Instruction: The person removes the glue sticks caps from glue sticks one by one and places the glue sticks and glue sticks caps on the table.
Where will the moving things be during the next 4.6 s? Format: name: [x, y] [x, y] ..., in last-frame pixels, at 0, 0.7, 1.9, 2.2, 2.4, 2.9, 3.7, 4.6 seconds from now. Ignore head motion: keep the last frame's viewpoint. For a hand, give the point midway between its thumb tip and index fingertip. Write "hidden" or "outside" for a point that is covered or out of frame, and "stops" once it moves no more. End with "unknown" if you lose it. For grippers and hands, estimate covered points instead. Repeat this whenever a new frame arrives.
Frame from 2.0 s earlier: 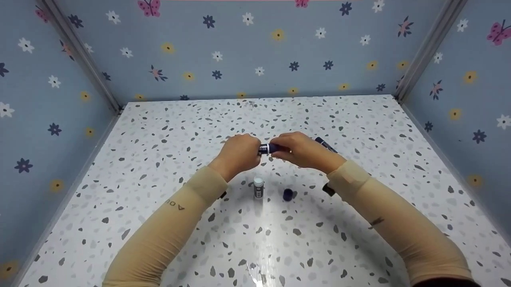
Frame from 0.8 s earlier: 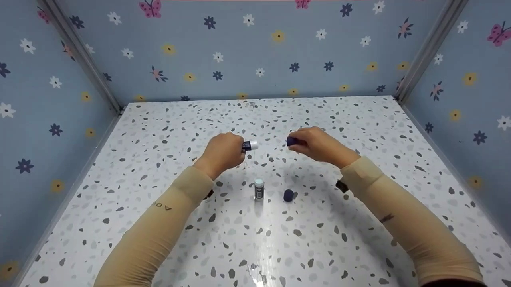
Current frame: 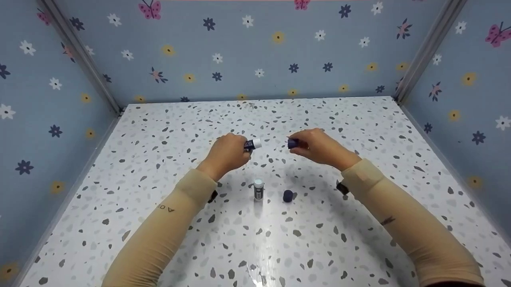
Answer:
dark blue and white glue stick: [249, 145] [247, 142] [247, 138] [247, 137] [247, 135] [248, 134] [252, 134] [254, 145]
dark blue glue stick cap: [292, 143] [290, 149] [286, 167] [285, 170] stops
left hand: [240, 149] [246, 147] [249, 138] [248, 137] [246, 136] [246, 135] [249, 133] [251, 144]
right hand: [283, 144] [284, 149] [279, 166] [280, 170] [280, 172] [281, 173] [281, 174] [281, 168]

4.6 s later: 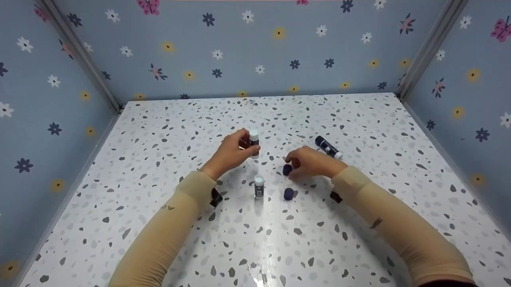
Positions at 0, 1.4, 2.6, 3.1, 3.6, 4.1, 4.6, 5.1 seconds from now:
dark blue and white glue stick: [254, 143] [256, 157] stops
left hand: [252, 142] [254, 157] [254, 157] [252, 155] [249, 152] [246, 146] [242, 139] [237, 136]
right hand: [282, 166] [290, 162] [297, 153] [300, 144] [306, 136] [313, 132] stops

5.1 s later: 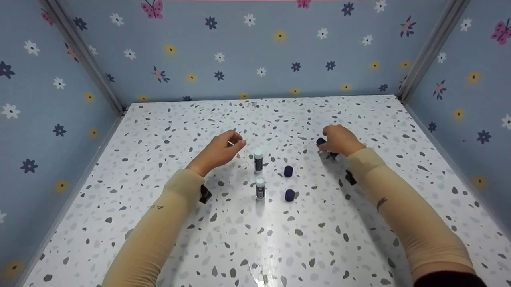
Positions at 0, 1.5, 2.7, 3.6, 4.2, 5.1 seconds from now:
dark blue and white glue stick with red label mark: [331, 152] [325, 140] [306, 129] [291, 125] [282, 128] [277, 130]
dark blue glue stick cap: [321, 142] [317, 132] [307, 115] [302, 114] [296, 120] [292, 124]
left hand: [238, 138] [241, 131] [245, 122] [254, 121] [261, 124] [271, 130]
right hand: [316, 137] [313, 132] [298, 116] [292, 116] [287, 120] [284, 124]

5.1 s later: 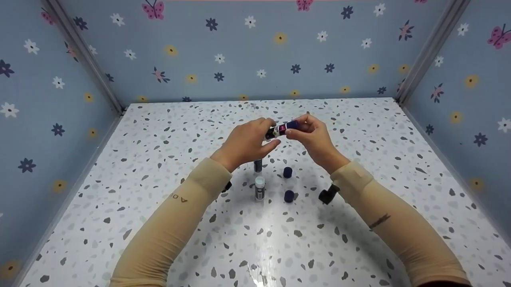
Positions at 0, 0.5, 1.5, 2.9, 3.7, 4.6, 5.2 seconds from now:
dark blue and white glue stick with red label mark: [277, 131] [276, 132] [274, 136] [273, 140] stops
dark blue glue stick cap: [292, 125] [289, 128] [285, 133] [284, 139] [280, 140] stops
left hand: [271, 131] [271, 134] [265, 136] [264, 138] [259, 137] [257, 141] [257, 141]
right hand: [283, 125] [282, 127] [275, 131] [276, 140] [272, 141] stops

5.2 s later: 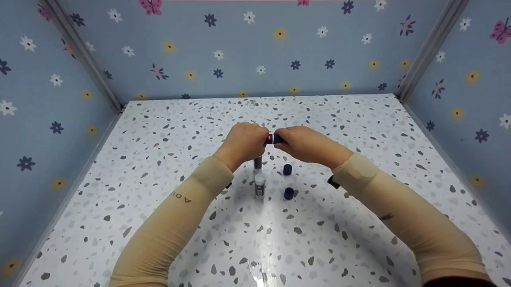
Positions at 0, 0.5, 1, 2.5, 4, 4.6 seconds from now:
left hand: [256, 138] [257, 140] [256, 141] [254, 143] [249, 146] [249, 148]

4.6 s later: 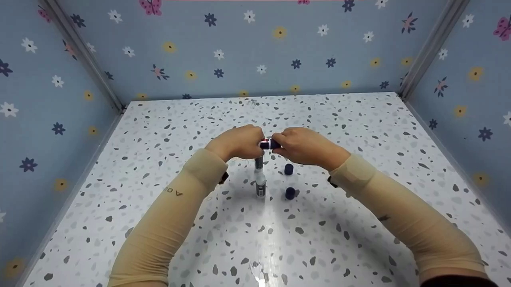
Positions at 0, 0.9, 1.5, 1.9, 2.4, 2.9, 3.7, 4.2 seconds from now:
dark blue and white glue stick with red label mark: [264, 144] [266, 136] [251, 131] [246, 128] [243, 122] [242, 118] [243, 115] [244, 112]
dark blue glue stick cap: [275, 143] [280, 136] [294, 132] [297, 131] [297, 131] [295, 129] [291, 132] [290, 135]
left hand: [250, 148] [253, 138] [236, 132] [233, 130] [235, 126] [239, 123] [243, 119] [239, 113]
right hand: [272, 145] [277, 138] [288, 134] [290, 131] [292, 131] [288, 129] [284, 129] [282, 132]

